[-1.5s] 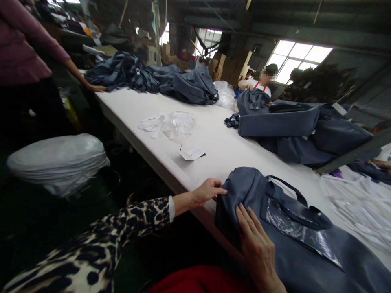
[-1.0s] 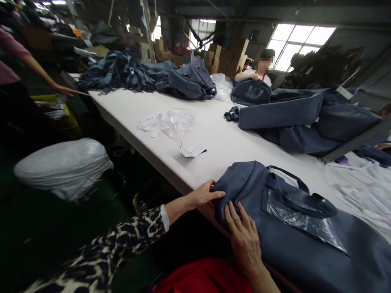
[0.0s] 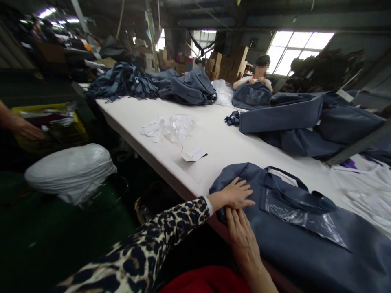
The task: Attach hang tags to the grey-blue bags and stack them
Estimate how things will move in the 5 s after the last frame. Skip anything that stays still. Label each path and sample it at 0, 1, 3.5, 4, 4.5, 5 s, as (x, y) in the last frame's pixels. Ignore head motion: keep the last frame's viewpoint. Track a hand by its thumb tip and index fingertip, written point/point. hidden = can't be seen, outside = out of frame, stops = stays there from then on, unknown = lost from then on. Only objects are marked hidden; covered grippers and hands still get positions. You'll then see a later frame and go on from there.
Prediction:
grey-blue bag with handles: (299, 225) (320, 238) (271, 207) (303, 214) (279, 218) (286, 226)
left hand: (256, 204)/(256, 193) (236, 167)/(237, 169) (276, 189)/(280, 193) unknown
right hand: (234, 224)/(225, 205) (227, 216)/(229, 197) (284, 221)/(285, 205) (293, 234)/(297, 226) (302, 244)/(304, 241) (331, 258)/(321, 245)

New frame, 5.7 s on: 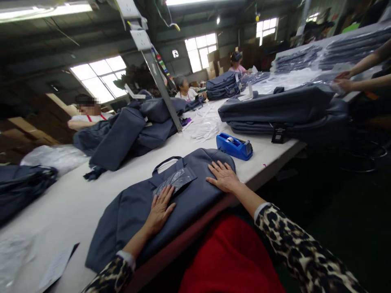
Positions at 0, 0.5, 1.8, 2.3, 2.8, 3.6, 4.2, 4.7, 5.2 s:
grey-blue bag with handles: (165, 203) (162, 205) (131, 151) (148, 182) (159, 202) (141, 233) (148, 225) (142, 223) (142, 223)
left hand: (171, 204)/(171, 189) (185, 231)/(188, 211) (60, 136)/(70, 131) unknown
right hand: (206, 179)/(207, 166) (208, 179)/(209, 167) (192, 221)/(188, 215) (205, 190)/(211, 183) (190, 227)/(201, 204) (187, 217)/(188, 212) (183, 228)/(194, 215) (185, 210)/(186, 210) (175, 188)/(182, 195)

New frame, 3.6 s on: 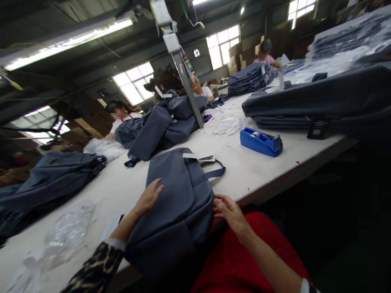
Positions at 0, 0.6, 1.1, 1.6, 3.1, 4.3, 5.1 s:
wide black-and-white hang tag: (191, 155) (191, 155) (191, 155) (191, 155) (173, 168) stops
narrow black-and-white hang tag: (206, 158) (206, 158) (206, 158) (206, 158) (180, 168) (191, 157) (194, 146)
left hand: (164, 190)/(163, 183) (179, 207)/(179, 194) (168, 223)/(169, 206) (158, 210)/(159, 202) (171, 161)/(185, 165) (175, 161)/(184, 165) (174, 162)/(182, 163)
right hand: (216, 201)/(214, 199) (210, 213)/(219, 204) (211, 196)/(212, 198) (202, 177)/(207, 184) (186, 172)/(183, 165) (190, 162)/(192, 161) (189, 152)/(194, 155)

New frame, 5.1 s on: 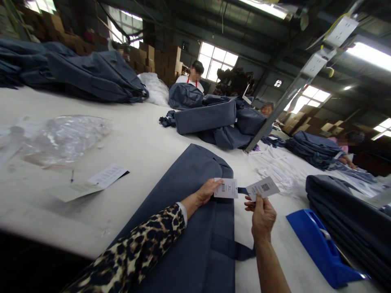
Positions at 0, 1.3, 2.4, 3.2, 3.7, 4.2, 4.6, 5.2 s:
wide black-and-white hang tag: (225, 188) (224, 186) (220, 179) (220, 179) (220, 179) (220, 179) (221, 185) (228, 182)
narrow black-and-white hang tag: (263, 189) (246, 190) (246, 180) (244, 182) (245, 180) (250, 183) (240, 197) (248, 189)
left hand: (225, 179)/(227, 185) (223, 178)/(225, 182) (220, 174)/(219, 176) (220, 174)/(218, 176) (219, 175)/(218, 175) (218, 175)/(218, 176) (222, 180)/(221, 180) (222, 179)/(223, 179)
right hand: (258, 193)/(253, 195) (243, 188)/(245, 191) (250, 178)/(250, 173) (249, 179)/(250, 173) (250, 179)/(252, 181) (251, 181)/(253, 184) (241, 199)/(239, 196) (256, 197)/(252, 188)

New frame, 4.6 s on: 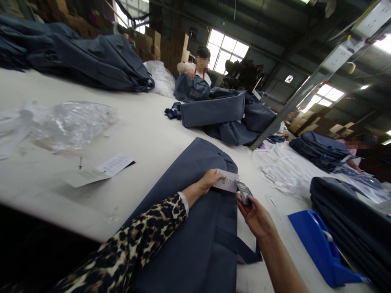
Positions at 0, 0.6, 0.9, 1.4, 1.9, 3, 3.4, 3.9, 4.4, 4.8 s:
wide black-and-white hang tag: (227, 181) (234, 179) (237, 186) (242, 196) (234, 204) (232, 206) stops
narrow black-and-white hang tag: (245, 194) (254, 187) (260, 194) (259, 198) (251, 200) (248, 199) (256, 201) (258, 204) (261, 206) (255, 207)
left hand: (227, 176)/(226, 176) (228, 175)/(229, 175) (237, 196)/(239, 199) (243, 203)/(239, 198) (243, 195)/(237, 192) (239, 205)/(240, 200) (236, 206)/(238, 198) stops
right hand: (246, 196)/(244, 193) (262, 196)/(258, 186) (267, 204)/(262, 192) (265, 207)/(260, 195) (255, 206)/(254, 198) (249, 209)/(248, 201) (262, 197)/(258, 200) (261, 197)/(261, 192) (260, 203)/(261, 195) (254, 216)/(256, 203)

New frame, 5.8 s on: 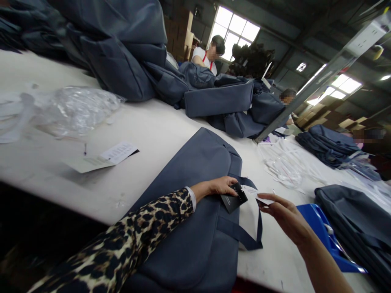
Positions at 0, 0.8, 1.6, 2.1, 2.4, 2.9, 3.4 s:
wide black-and-white hang tag: (234, 198) (234, 197) (233, 198) (233, 198) (234, 198) (225, 193) (233, 197)
narrow black-and-white hang tag: (261, 201) (255, 190) (259, 188) (253, 194) (256, 191) hidden hidden
left hand: (237, 197)/(240, 191) (238, 197)/(240, 191) (237, 197)/(240, 191) (237, 198)/(240, 191) (237, 197)/(241, 191) (237, 189)/(238, 191) (241, 190)/(237, 190)
right hand: (267, 201)/(259, 197) (270, 199)/(263, 193) (264, 191)/(271, 181) (264, 195)/(261, 197) (259, 192)/(256, 189) (229, 196)/(225, 183) (244, 203)/(245, 204)

